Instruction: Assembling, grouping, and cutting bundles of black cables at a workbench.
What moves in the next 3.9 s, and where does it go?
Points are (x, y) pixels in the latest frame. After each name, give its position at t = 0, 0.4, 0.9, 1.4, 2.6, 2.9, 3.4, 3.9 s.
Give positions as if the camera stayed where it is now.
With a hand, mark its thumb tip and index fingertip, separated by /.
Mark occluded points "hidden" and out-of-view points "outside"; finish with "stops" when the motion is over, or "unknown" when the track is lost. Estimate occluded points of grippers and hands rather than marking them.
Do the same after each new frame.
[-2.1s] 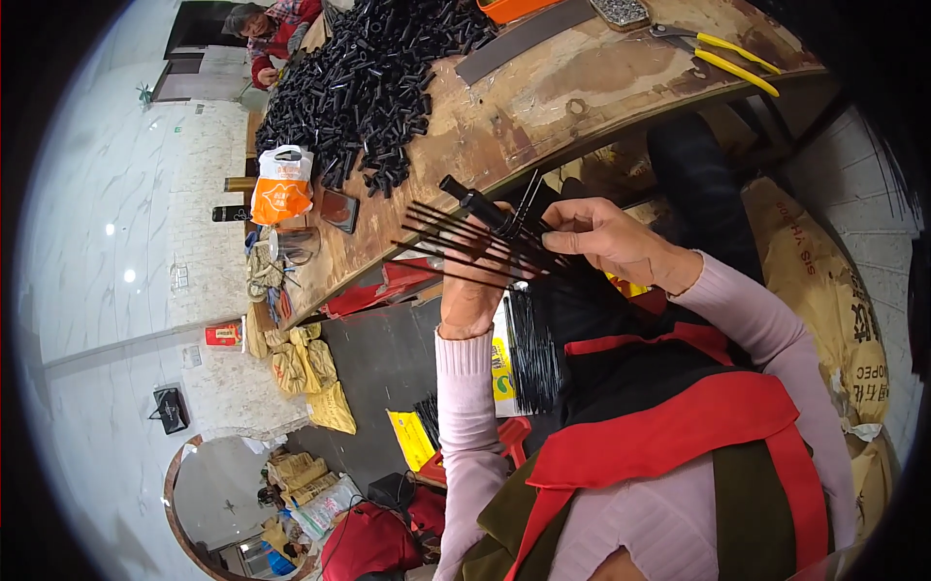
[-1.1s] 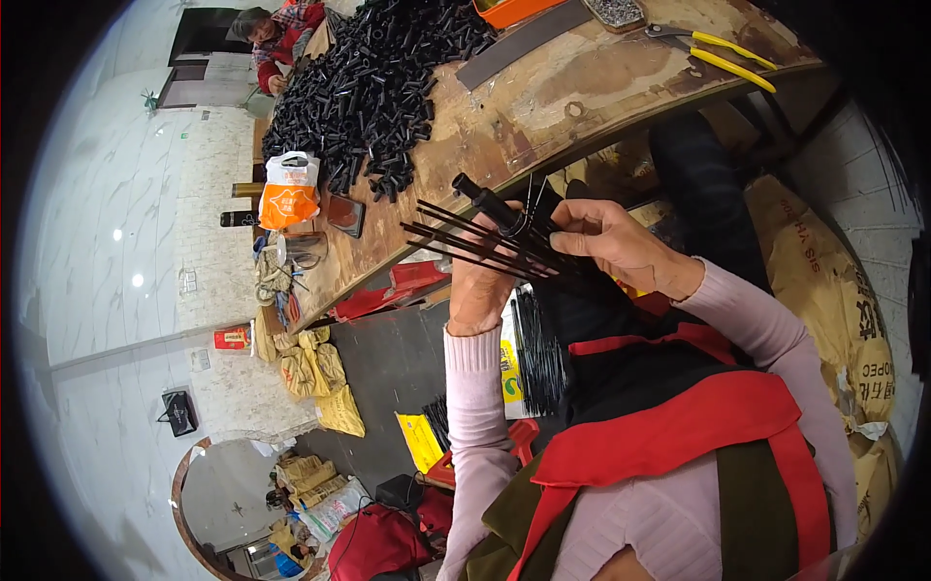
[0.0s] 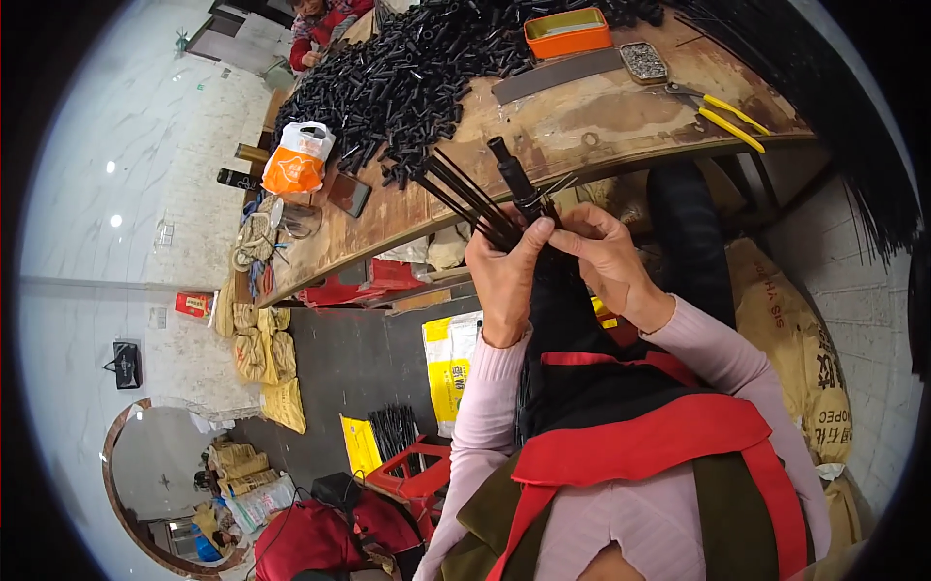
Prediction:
bundle of black umbrella ribs: (518, 229) (521, 228) (527, 228) (528, 228) (524, 224) (528, 227) (532, 230) (547, 231)
left hand: (551, 221)/(533, 209) (547, 217)/(534, 207) (560, 212)/(544, 206) (563, 217)/(556, 207) (565, 227)/(550, 209) (565, 219)/(556, 211) (561, 223)/(562, 214) (578, 222)/(575, 212)
right hand: (559, 234)/(561, 220) (562, 232)/(567, 218) (561, 238)/(564, 223) (569, 231)/(566, 220) (565, 240)/(564, 235) (568, 233)/(565, 224) (571, 231)/(558, 218) (585, 236)/(564, 223)

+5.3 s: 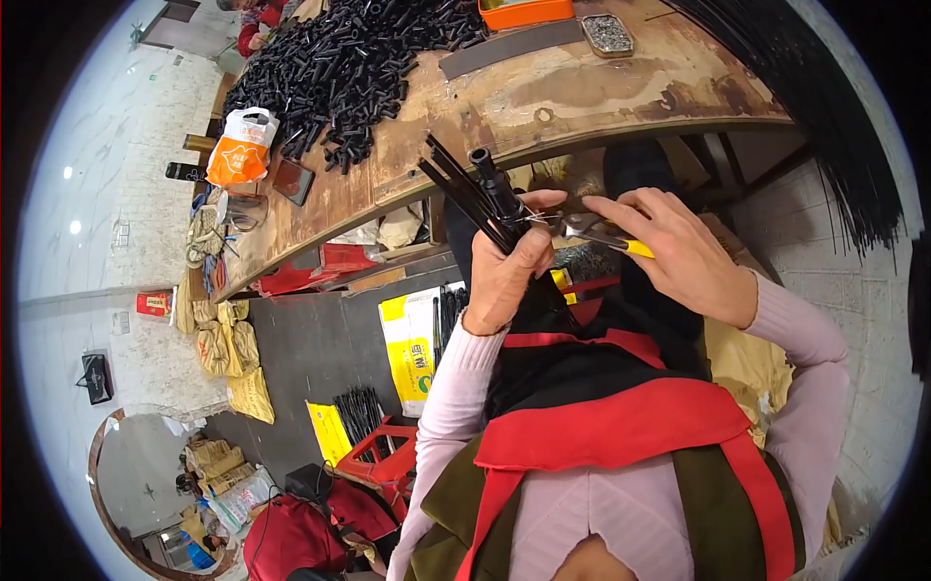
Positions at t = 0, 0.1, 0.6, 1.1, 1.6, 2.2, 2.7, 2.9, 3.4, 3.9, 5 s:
yellow-handled cutting pliers: (628, 243) (628, 244) (628, 230) (616, 225) (624, 217) (631, 263) (624, 260) (619, 244) (623, 258) (614, 262) (619, 198)
left hand: (550, 227)/(558, 201) (550, 234)/(559, 203) (550, 228)/(560, 194) (558, 234)/(563, 192) (563, 245)/(575, 203) (560, 240)/(576, 202) (555, 236)/(574, 205) (548, 237)/(564, 230) (556, 249)/(553, 226) (543, 251)/(541, 234) (548, 224)/(549, 237)
right hand: (638, 249)/(603, 205) (638, 249)/(599, 203) (647, 231)/(603, 184) (625, 217)/(586, 171) (646, 249)/(627, 199) (648, 320)/(635, 290) (634, 290)/(622, 265) (621, 261)/(629, 255) (624, 257)/(643, 296) (604, 269)/(637, 293) (654, 211)/(592, 166)

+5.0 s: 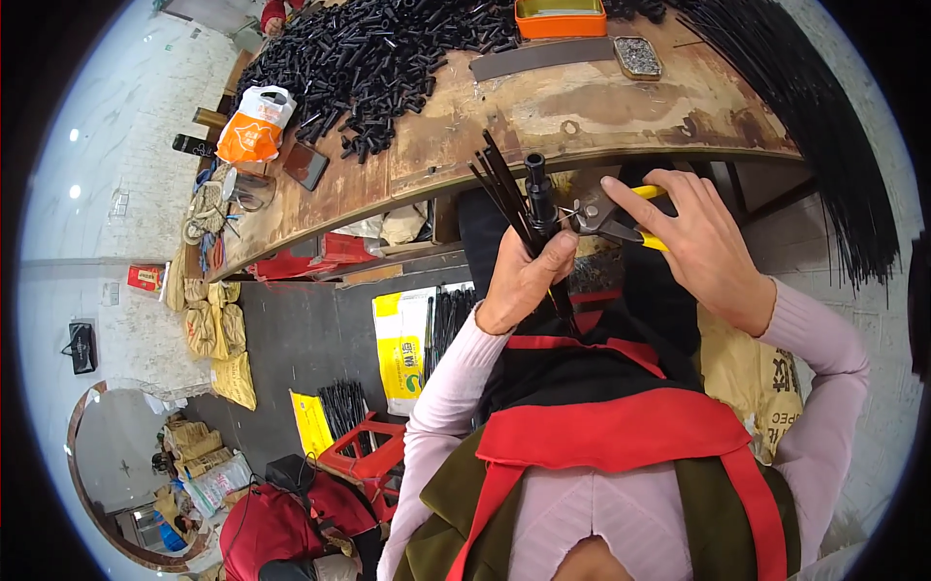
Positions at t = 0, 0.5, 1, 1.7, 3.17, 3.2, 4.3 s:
yellow-handled cutting pliers: (642, 216) (637, 211) (648, 237) (647, 217) (642, 236) (639, 245) (630, 270)
left hand: (569, 235)/(567, 247) (567, 237)/(567, 241) (574, 244)/(568, 251) (573, 232)/(574, 228) (570, 225)/(579, 210) (569, 229)/(577, 214) (560, 228)/(578, 206)
right hand: (668, 232)/(616, 183) (652, 217)/(609, 172) (653, 272)/(612, 206) (654, 245)/(638, 188) (641, 257)/(623, 230) (639, 259)/(622, 239) (635, 229)/(636, 315)

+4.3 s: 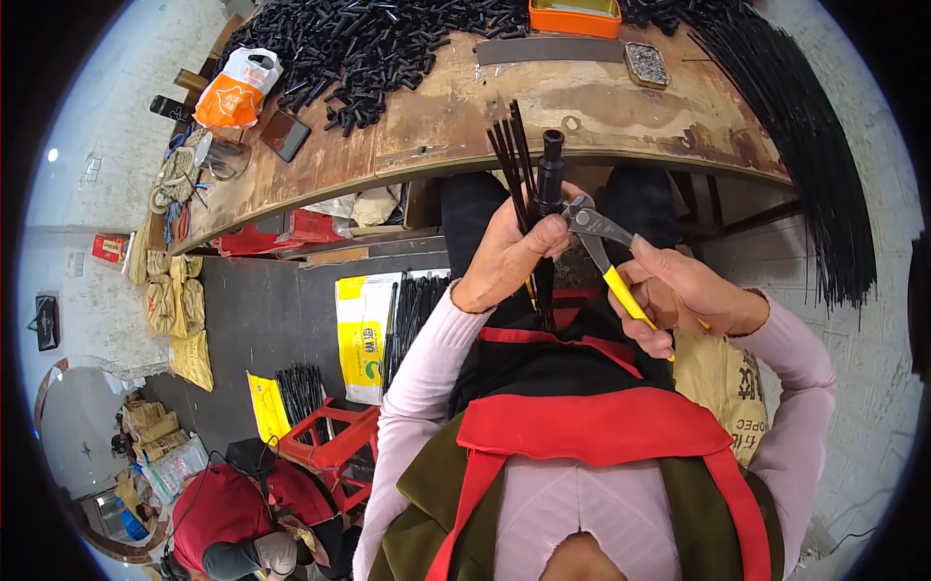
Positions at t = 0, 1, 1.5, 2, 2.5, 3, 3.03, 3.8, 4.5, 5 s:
bundle of black umbrella ribs: (535, 221) (542, 252) (534, 245) (526, 188) (537, 185) (526, 219) (523, 219) (532, 234) (529, 226) (525, 226)
yellow-handled cutting pliers: (628, 270) (650, 293) (628, 276) (661, 85) (660, 37) (646, 113) (639, 126) (618, 197) (618, 210) (610, 214)
left hand: (565, 220)/(579, 200) (583, 264)/(591, 232) (568, 258)/(580, 241) (540, 175)/(555, 161) (555, 174)/(570, 171) (549, 206)/(566, 187) (548, 208)/(565, 185) (525, 219)/(571, 188) (528, 209)/(563, 181) (521, 216)/(560, 181)
right hand: (639, 230)/(629, 315) (634, 326)/(646, 328) (609, 298)/(615, 301) (662, 100)/(660, 86) (654, 59)/(657, 58) (623, 122)/(612, 124) (618, 136)/(606, 139) (575, 211)/(564, 213) (564, 209)/(562, 204) (556, 215)/(558, 205)

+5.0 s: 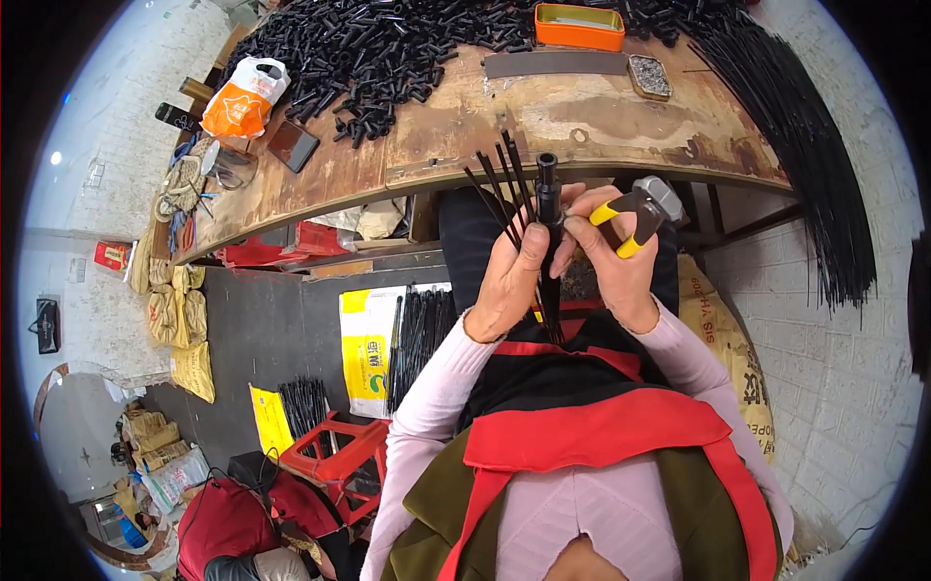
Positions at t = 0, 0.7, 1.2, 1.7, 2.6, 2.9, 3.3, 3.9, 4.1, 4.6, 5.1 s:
bundle of black umbrella ribs: (541, 237) (538, 228) (536, 239) (551, 216) (457, 209) (688, 212) (587, 258) (594, 274) (600, 269) (605, 272) (595, 217)
yellow-handled cutting pliers: (626, 224) (634, 260) (635, 257) (650, 215) (653, 128) stops
left hand: (539, 226)/(573, 192) (526, 213)/(573, 214) (526, 219)/(568, 219) (545, 190)/(585, 206) (269, 214)/(311, 165) (502, 197)/(549, 177) (564, 257)/(577, 250) (601, 263)/(592, 255) (600, 258)/(583, 257) (603, 267)/(591, 252) (595, 206)/(581, 199)
right hand: (571, 226)/(572, 216) (623, 275)/(616, 269) (628, 268)/(640, 281) (645, 241)/(647, 241) (605, 313)/(578, 266) (834, 237)/(844, 210) (581, 278)/(582, 242) (610, 276)/(620, 254) (608, 264)/(635, 246) (622, 270)/(649, 247) (665, 76)/(660, 69)

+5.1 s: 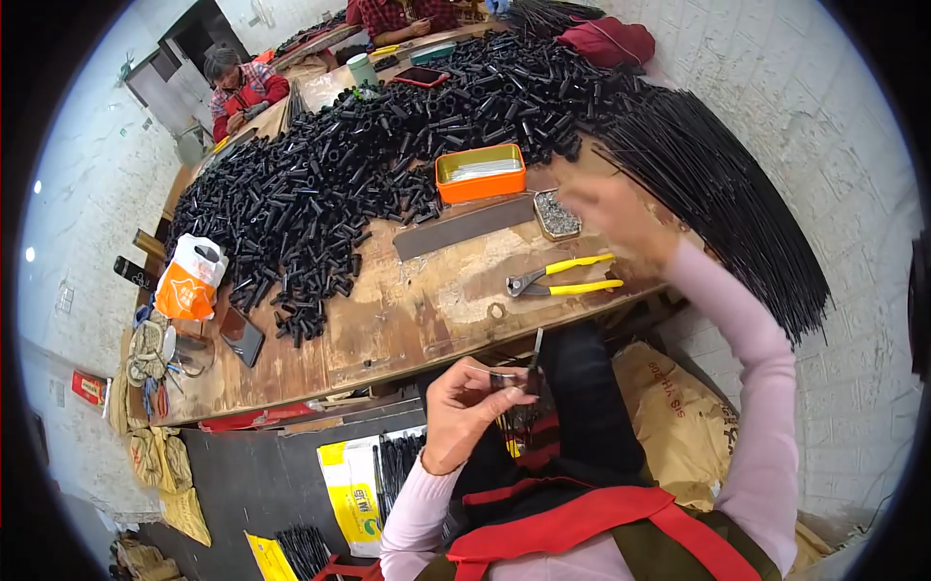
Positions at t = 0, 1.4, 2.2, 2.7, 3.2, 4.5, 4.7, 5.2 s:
bundle of black umbrella ribs: (519, 404) (547, 459) (550, 456) (577, 440) (573, 422) (481, 434) (486, 437) (487, 395)
black plastic tube cap: hidden (584, 386) (579, 391) (618, 385) (583, 365) (436, 367) (434, 371) (457, 346)
left hand: (518, 394)/(503, 391) (579, 427)/(586, 382) (579, 415)/(580, 400) (586, 411)/(587, 393) (569, 397)/(559, 379) (445, 380)/(433, 338) (457, 376)/(444, 346) (472, 357)/(474, 339)
right hand: (571, 213)/(566, 204) (597, 386)/(589, 376) (595, 395)/(591, 385) (620, 405)/(626, 384) (590, 384)/(591, 363) (465, 405)/(469, 395) (468, 404)/(470, 394) (572, 315)/(572, 290)

